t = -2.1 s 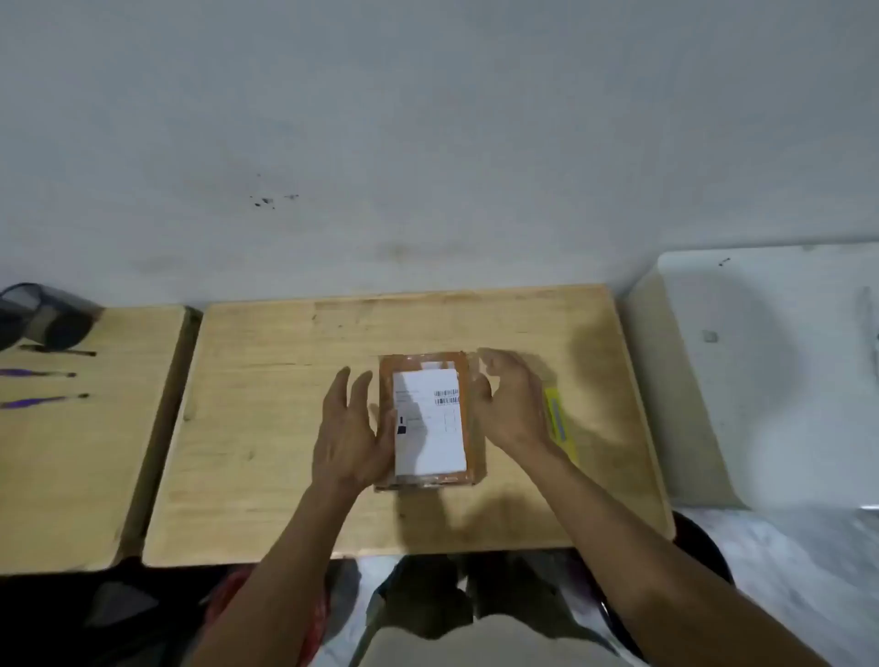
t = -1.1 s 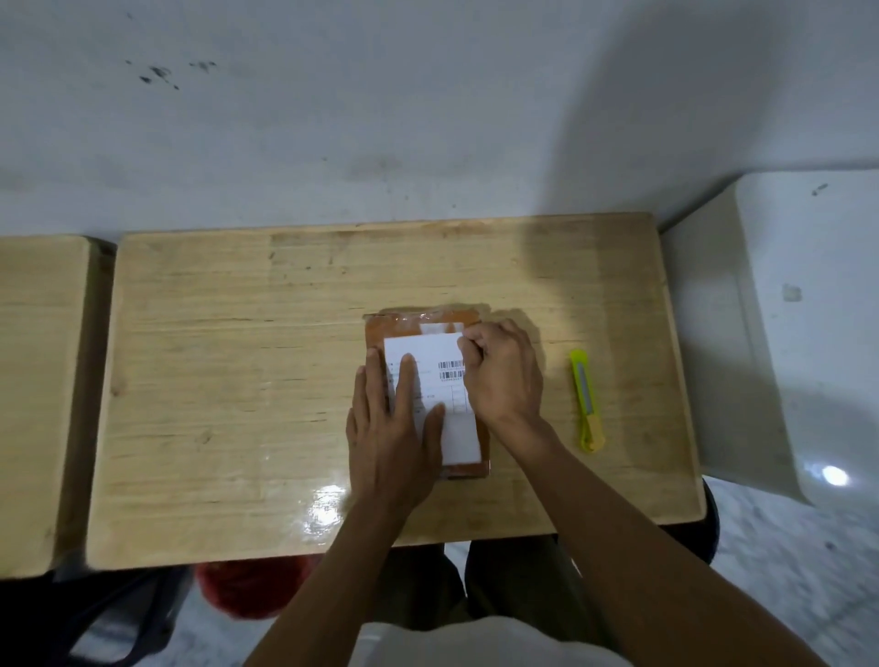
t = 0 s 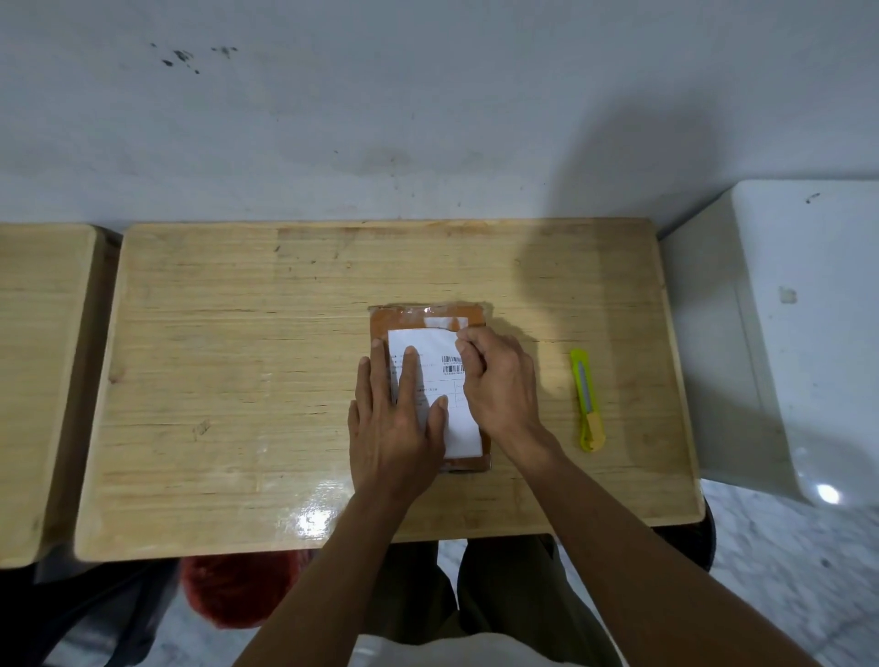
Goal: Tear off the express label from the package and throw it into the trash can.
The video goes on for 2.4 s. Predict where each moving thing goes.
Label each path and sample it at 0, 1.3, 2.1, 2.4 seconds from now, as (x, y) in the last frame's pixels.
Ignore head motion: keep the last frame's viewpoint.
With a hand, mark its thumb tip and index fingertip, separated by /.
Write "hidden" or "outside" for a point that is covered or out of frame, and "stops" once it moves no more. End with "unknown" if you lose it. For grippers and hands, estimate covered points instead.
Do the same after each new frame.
left hand: (438, 403)/(404, 355) (439, 402)/(386, 351) (453, 462)/(383, 373) (450, 467)/(383, 374)
right hand: (464, 344)/(460, 344) (463, 377)/(464, 388) (468, 371)/(471, 384) (471, 375)/(467, 385)

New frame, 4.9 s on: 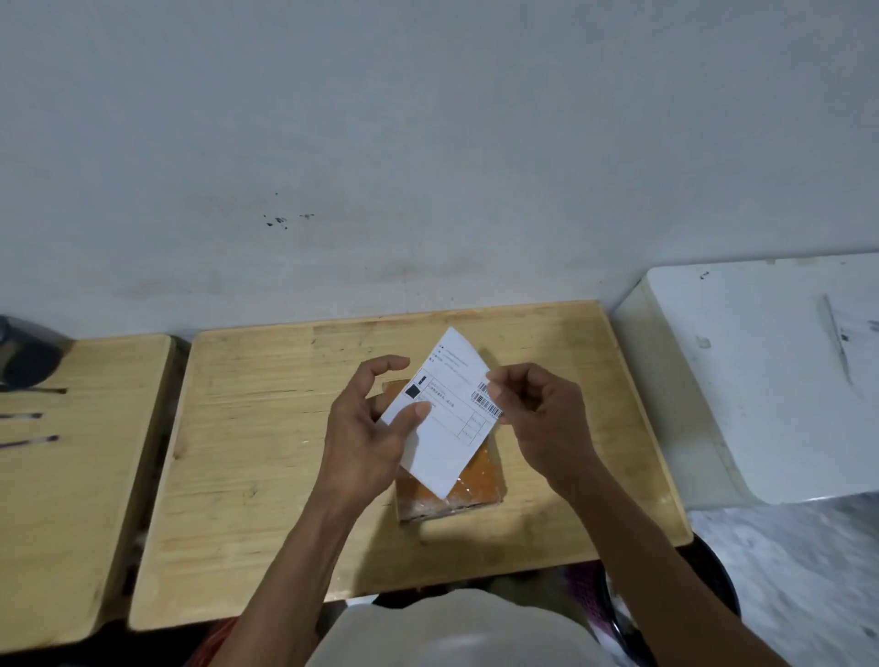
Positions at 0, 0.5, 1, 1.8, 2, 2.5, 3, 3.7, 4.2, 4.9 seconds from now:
white shipping label: (445, 411) (438, 418) (430, 427) (443, 427) (450, 410) (449, 408) (448, 413) (453, 397) (694, 505) (778, 623)
torn white label piece: hidden hidden hidden hidden hidden hidden hidden (578, 407) (769, 543) (803, 647)
left hand: (425, 406)/(409, 367) (414, 415)/(415, 378) (414, 417)/(421, 391) (429, 383)/(428, 394) (429, 370)/(440, 377) (423, 363)/(439, 364) (425, 369)/(431, 377) (430, 357)/(435, 355) (681, 469)/(682, 473) (779, 602)/(773, 602)
right hand: (494, 389)/(488, 382) (487, 392)/(482, 381) (468, 407)/(466, 382) (462, 380)/(465, 390) (491, 362)/(484, 376) (454, 360)/(458, 362) (458, 361)/(458, 367) (612, 370)/(598, 382) (827, 516)/(807, 516) (836, 649)/(826, 654)

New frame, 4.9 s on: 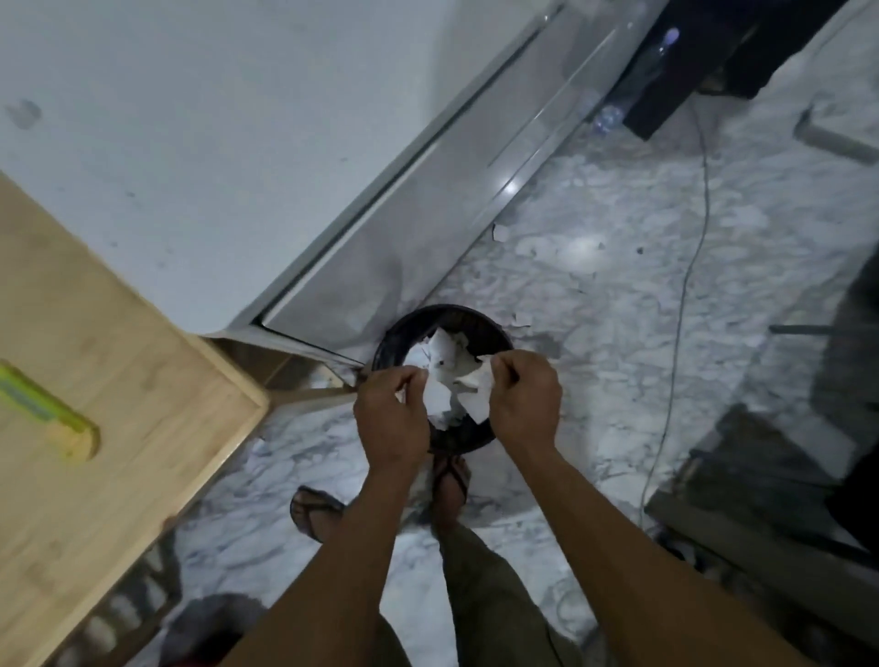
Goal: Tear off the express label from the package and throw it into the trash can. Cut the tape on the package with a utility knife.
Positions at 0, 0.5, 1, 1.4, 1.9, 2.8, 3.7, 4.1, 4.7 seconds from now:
yellow-green utility knife: (44, 410) (44, 410) (44, 410) (44, 410) (44, 410) (26, 392) outside outside outside
left hand: (423, 373)/(425, 375) (424, 368)/(402, 358) (386, 438)/(386, 439) outside/(25, 606) outside outside outside outside outside
right hand: (503, 366)/(496, 380) (488, 366)/(508, 353) (467, 419)/(490, 391) (250, 534)/(289, 472) outside outside outside outside outside

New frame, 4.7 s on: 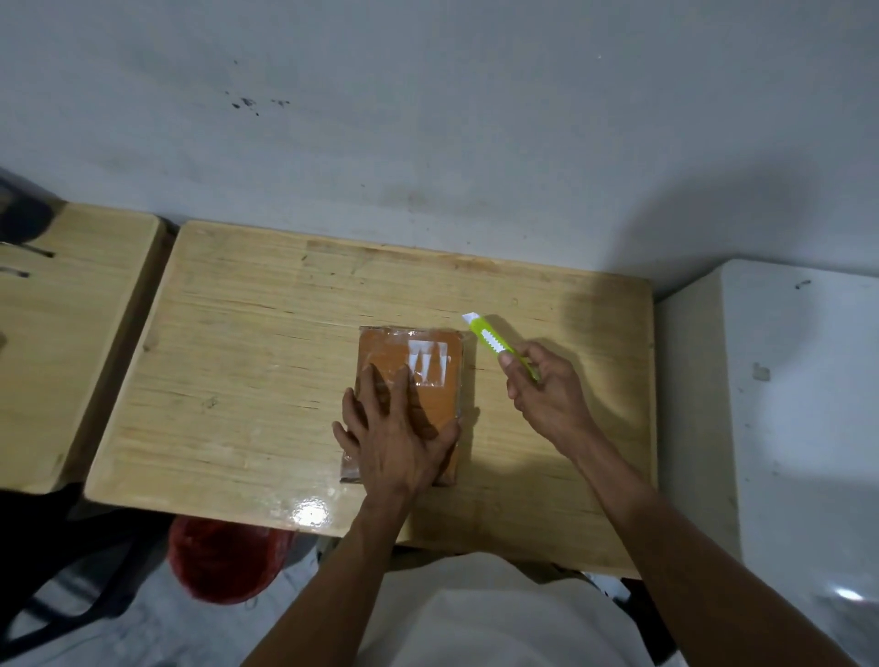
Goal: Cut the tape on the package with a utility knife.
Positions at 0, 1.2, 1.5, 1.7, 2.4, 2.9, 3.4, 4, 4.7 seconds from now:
yellow-green utility knife: (503, 349) (409, 317) (413, 320) (415, 322) (461, 327) (495, 331) (507, 362) (462, 462) (481, 449)
left hand: (462, 421)/(402, 368) (458, 418)/(403, 368) (457, 418)/(402, 367) (458, 416)/(402, 366) (462, 420)/(404, 366) (458, 423)/(400, 368) (454, 420)/(404, 366) (433, 391)/(417, 321) (395, 400)/(376, 327)
right hand: (503, 352)/(497, 356) (418, 308)/(399, 295) (422, 311)/(403, 298) (424, 315)/(403, 301) (471, 320)/(448, 305) (510, 335)/(490, 314) (503, 375)/(505, 345) (420, 457)/(482, 436) (430, 440)/(468, 432)

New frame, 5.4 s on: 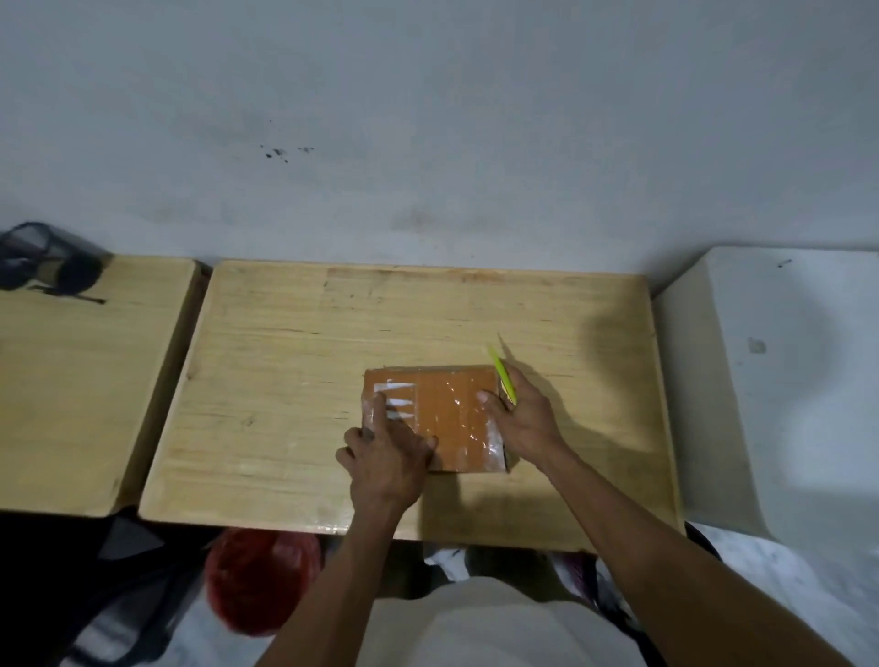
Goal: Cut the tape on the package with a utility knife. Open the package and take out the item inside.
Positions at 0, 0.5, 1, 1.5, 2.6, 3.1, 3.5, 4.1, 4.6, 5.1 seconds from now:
yellow-green utility knife: (503, 377) (517, 421) (507, 419) (504, 421) (509, 514) (544, 477) (561, 451) (577, 418) (577, 406) (577, 421)
left hand: (433, 434)/(375, 393) (457, 429)/(420, 372) (446, 428)/(417, 370) (446, 429)/(416, 369) (446, 431)/(416, 370) (446, 433)/(417, 371) (445, 431)/(415, 370) (449, 429)/(414, 369) (455, 429)/(414, 367) (433, 430)/(381, 385)
right hand: (480, 391)/(497, 357) (510, 433)/(534, 392) (500, 437)/(518, 394) (497, 437)/(516, 394) (504, 535)/(514, 487) (549, 490)/(530, 505) (559, 463)/(543, 451) (573, 438)/(594, 393) (584, 420)/(584, 402) (510, 424)/(515, 407)

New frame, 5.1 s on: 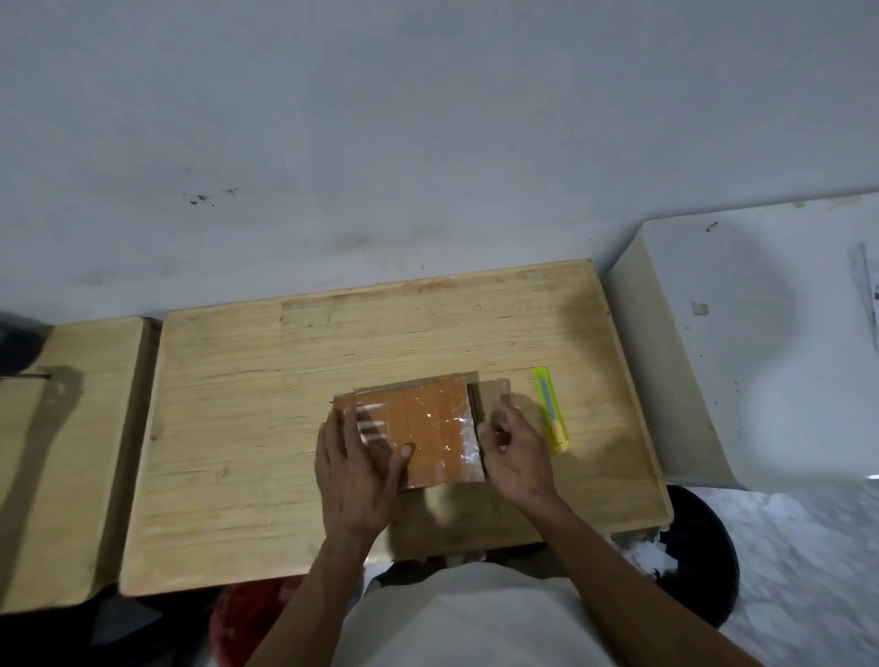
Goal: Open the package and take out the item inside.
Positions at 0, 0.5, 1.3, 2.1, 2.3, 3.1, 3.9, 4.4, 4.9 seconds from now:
brown taped cardboard box: (411, 436) (400, 446) (396, 430) (416, 385) (413, 388) (413, 408) (411, 409) (396, 406) (402, 405)
left hand: (408, 446)/(351, 410) (375, 463)/(329, 421) (350, 407)/(340, 387) (394, 373)/(344, 341) (407, 414)/(372, 373) (407, 482)/(366, 430) (357, 443)/(308, 430) (353, 436)/(318, 417) (391, 459)/(371, 423)
right hand: (484, 425)/(487, 408) (469, 436)/(475, 412) (438, 408)/(471, 370) (437, 369)/(476, 323) (435, 403)/(465, 352) (441, 474)/(465, 426) (483, 441)/(519, 411) (448, 425)/(482, 383) (422, 461)/(435, 417)

